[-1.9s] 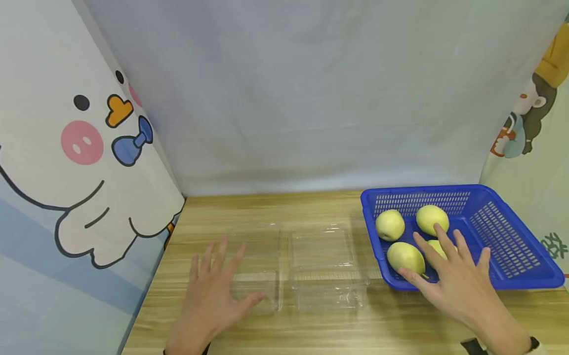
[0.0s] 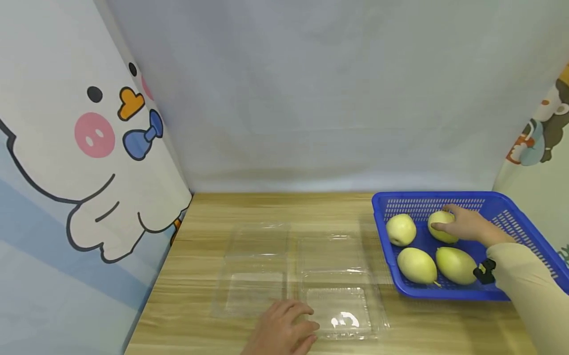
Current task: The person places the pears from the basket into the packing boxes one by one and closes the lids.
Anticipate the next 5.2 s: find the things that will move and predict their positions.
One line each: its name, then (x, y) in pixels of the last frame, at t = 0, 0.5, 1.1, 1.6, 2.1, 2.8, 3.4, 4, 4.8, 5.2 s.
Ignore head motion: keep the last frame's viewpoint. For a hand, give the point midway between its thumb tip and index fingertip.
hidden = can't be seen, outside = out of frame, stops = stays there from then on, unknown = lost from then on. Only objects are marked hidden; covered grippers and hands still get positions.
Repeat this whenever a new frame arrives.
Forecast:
yellow pear: (443, 226) (444, 228) (445, 218) (415, 219) (360, 281) (351, 307) (356, 305) (357, 325) stops
right hand: (426, 214) (425, 220) (424, 211) (391, 214) (343, 270) (335, 298) (334, 290) (360, 216) (382, 224) (378, 228)

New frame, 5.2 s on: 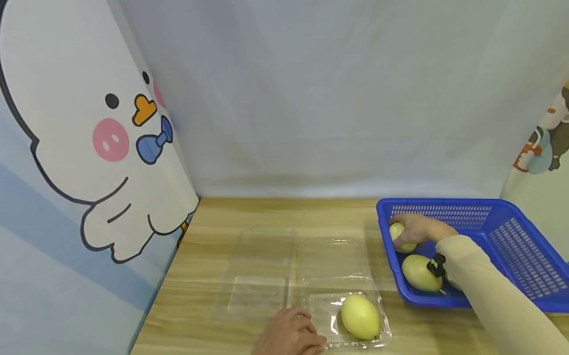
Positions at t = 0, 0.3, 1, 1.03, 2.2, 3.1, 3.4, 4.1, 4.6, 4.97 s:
yellow pear: (403, 237) (405, 237) (409, 211) (408, 209) (323, 312) (317, 317) (316, 320) (315, 321) (319, 319) (320, 317)
clear plastic clamshell box: (340, 291) (339, 291) (340, 290) (340, 290) (335, 300) stops
left hand: (319, 335) (318, 335) (319, 334) (318, 334) (311, 347) stops
right hand: (382, 234) (385, 234) (387, 210) (385, 209) (310, 306) (303, 313) (301, 316) (300, 315) (300, 301) (301, 266)

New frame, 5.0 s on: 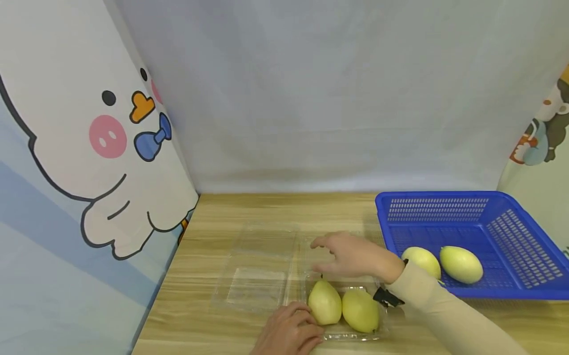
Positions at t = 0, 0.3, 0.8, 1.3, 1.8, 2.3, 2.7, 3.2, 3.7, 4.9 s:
clear plastic clamshell box: (340, 285) (341, 285) (342, 285) (342, 285) (344, 284) (342, 299) stops
left hand: (318, 327) (319, 328) (318, 327) (318, 327) (320, 326) (319, 324) (315, 319) (307, 318) stops
right hand: (306, 253) (311, 222) (324, 229) (323, 226) (333, 224) (338, 286) (353, 316) (365, 327) (371, 324) (363, 322)

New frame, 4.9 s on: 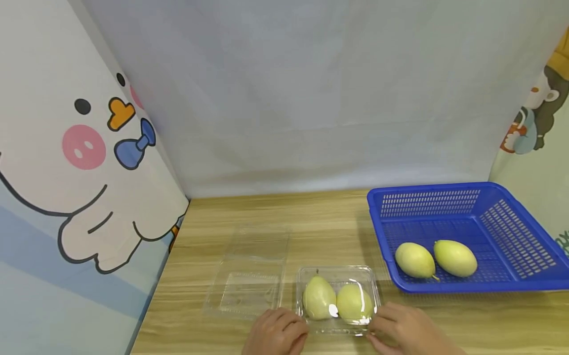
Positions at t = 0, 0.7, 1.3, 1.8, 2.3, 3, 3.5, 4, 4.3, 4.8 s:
yellow pear: (455, 258) (455, 258) (455, 258) (455, 258) (455, 251) (456, 256) (454, 249) (450, 235) (451, 211) (430, 190)
left hand: (303, 319) (234, 310) (226, 311) (232, 307) stops
right hand: (358, 324) (369, 279) (409, 199) (413, 232) (423, 239) (426, 248) (423, 244) (424, 230) (422, 209) (402, 191)

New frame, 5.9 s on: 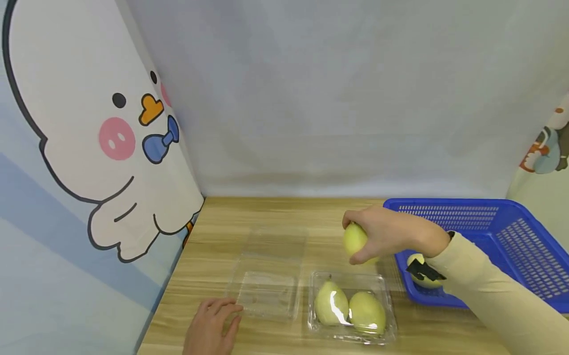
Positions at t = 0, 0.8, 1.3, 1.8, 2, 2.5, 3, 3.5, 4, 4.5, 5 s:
yellow pear: (360, 243) (302, 276) (287, 288) (283, 295) stops
right hand: (341, 243) (288, 274) (274, 285) (268, 289) (268, 290) (266, 287) (270, 257) (298, 240) (343, 227) (392, 217) (403, 245)

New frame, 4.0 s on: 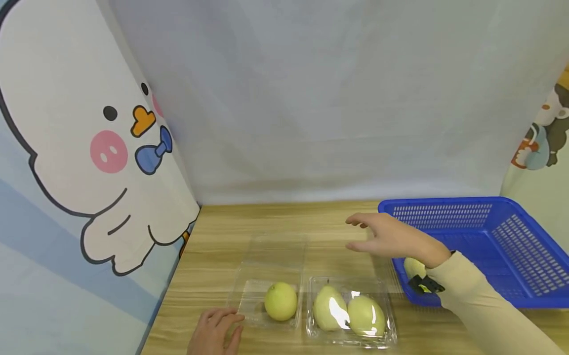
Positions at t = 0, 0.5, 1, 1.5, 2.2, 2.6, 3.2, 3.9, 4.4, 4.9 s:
yellow pear: (418, 270) (418, 270) (418, 270) (425, 273) (428, 262) (433, 240) (410, 226) (344, 237) (297, 264) (264, 285)
right hand: (339, 230) (387, 218) (399, 246) (403, 262) (402, 254) (404, 233) (382, 223) (325, 233) (284, 259) (255, 278)

